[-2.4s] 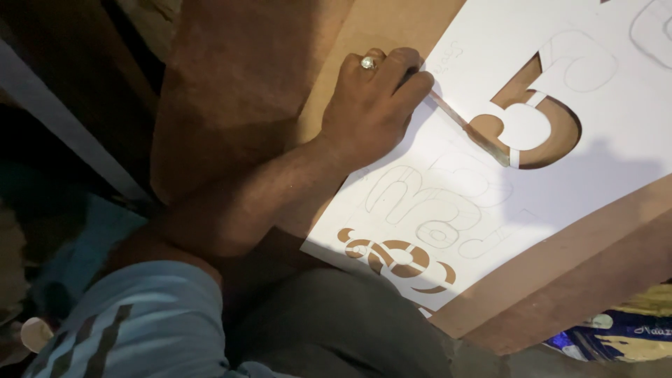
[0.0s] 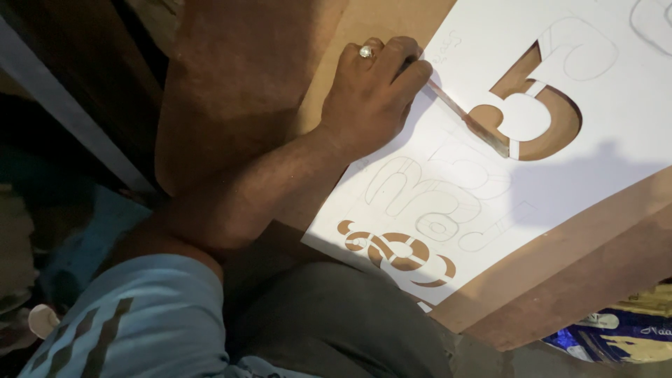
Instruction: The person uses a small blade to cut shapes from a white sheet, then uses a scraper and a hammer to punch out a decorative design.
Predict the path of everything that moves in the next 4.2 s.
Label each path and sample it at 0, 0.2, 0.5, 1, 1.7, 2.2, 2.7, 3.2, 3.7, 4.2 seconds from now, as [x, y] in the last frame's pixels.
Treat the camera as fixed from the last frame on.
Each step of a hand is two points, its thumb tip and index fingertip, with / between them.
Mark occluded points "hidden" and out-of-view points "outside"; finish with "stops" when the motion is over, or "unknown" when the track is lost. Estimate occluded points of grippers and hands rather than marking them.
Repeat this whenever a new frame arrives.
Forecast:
white stencil sheet: [536, 124] [536, 124] [536, 124] [536, 124] [536, 124] [536, 124] [536, 124] [574, 93] [574, 122] [566, 116]
flat metal cutting blade with red mark: [460, 112] [462, 113] [464, 109] [462, 118] [477, 254] [461, 281] [497, 279] [544, 279] [551, 287] [542, 282]
left hand: [412, 78]/[421, 69] [412, 79]/[423, 68] [414, 78]/[427, 66] [413, 87]/[427, 78] [444, 241]/[449, 237] [447, 254]/[458, 239] [429, 200]/[436, 184] [377, 189]/[400, 126] [392, 220]/[417, 157] [391, 220]/[413, 157]

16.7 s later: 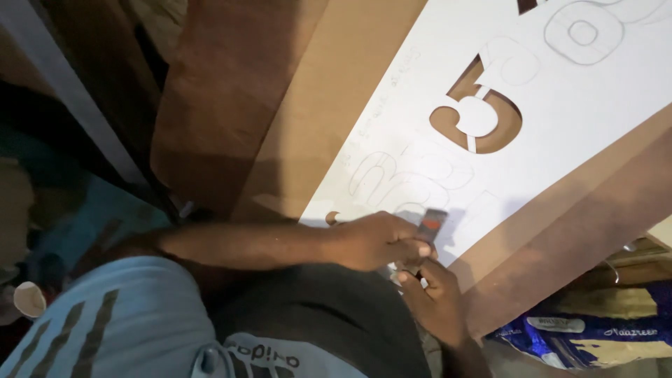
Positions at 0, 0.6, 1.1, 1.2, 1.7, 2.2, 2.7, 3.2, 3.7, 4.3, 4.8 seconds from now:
white stencil sheet: [509, 116] [509, 116] [509, 116] [509, 116] [509, 116] [484, 130] [502, 128] [513, 120] [550, 117] [583, 142] [539, 163]
flat metal cutting blade with red mark: [422, 242] [457, 267] [493, 293] [501, 299] [505, 281] [551, 317] [506, 300] [545, 314] [532, 294] [663, 328] [639, 302]
left hand: [422, 245]/[421, 255] [467, 349]/[529, 294] [493, 316]/[536, 288] [480, 256]/[504, 235] [442, 137]/[468, 85] [424, 147]/[455, 101] [353, 168]/[368, 127] [404, 98]/[400, 27] [424, 76]/[435, 78] [444, 144]/[449, 148] [473, 101]/[501, 23]
right hand: [403, 279]/[400, 267] [446, 313]/[439, 303] [473, 353]/[487, 332] [476, 308]/[496, 290] [490, 262]/[495, 257] [529, 290]/[540, 283] [483, 278]/[481, 272] [508, 274]/[508, 264] [516, 268]/[503, 247] [632, 306]/[606, 283] [591, 292]/[579, 282]

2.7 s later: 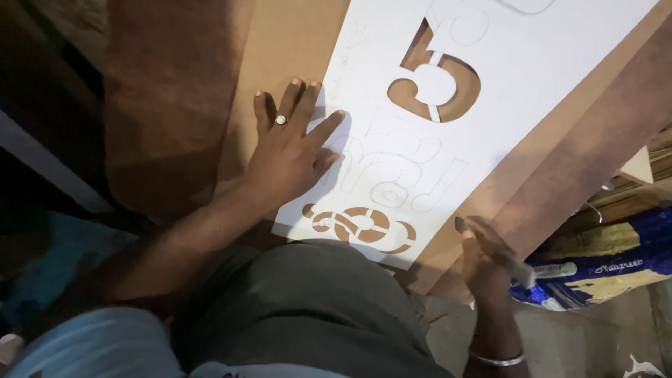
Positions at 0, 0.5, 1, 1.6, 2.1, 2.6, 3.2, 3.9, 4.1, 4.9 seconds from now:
white stencil sheet: [467, 94] [477, 85] [511, 77] [543, 95] [510, 121] [524, 117] [525, 141] [509, 153] [513, 183] [513, 183]
flat metal cutting blade with red mark: [496, 252] [532, 256] [518, 242] [629, 245] [606, 228] [605, 217] [596, 231] [537, 170] [538, 143] [537, 121]
left hand: [335, 159]/[342, 115] [372, 81]/[357, 12] [389, 57]/[399, 57] [418, 119]/[423, 122] [437, 74]/outside [401, 173]/[431, 113] [389, 186]/[423, 120] [413, 192]/[438, 112] stops
right hand: [472, 237]/[469, 232] [494, 228]/[492, 220] [500, 222]/[485, 205] [602, 232]/[577, 217] [566, 228]/[554, 222] [561, 200]/[543, 196] [563, 210]/[536, 203] [476, 147]/[484, 141] [482, 125]/[481, 121] [482, 114]/[473, 120]

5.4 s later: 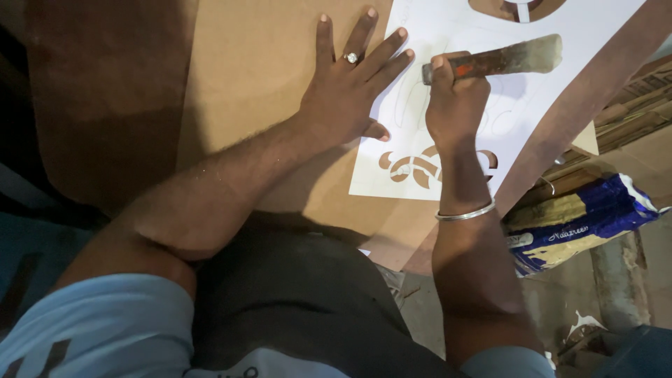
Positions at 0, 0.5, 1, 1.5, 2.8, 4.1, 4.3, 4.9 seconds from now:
flat metal cutting blade with red mark: [491, 62] [489, 67] [507, 76] [507, 70] [500, 74] [507, 64] [509, 62] [506, 48]
left hand: [381, 141]/[408, 53] [384, 139]/[408, 51] [384, 141]/[409, 52] [385, 141]/[410, 53] [384, 141]/[411, 53] [406, 123]/[416, 63] stops
right hand: [441, 61]/[433, 68] [438, 70]/[433, 78] [446, 71]/[441, 72] [456, 61]/[446, 63] [446, 76]/[439, 83] [452, 51]/[444, 52] [453, 51]/[445, 53] [447, 49]/[442, 52]

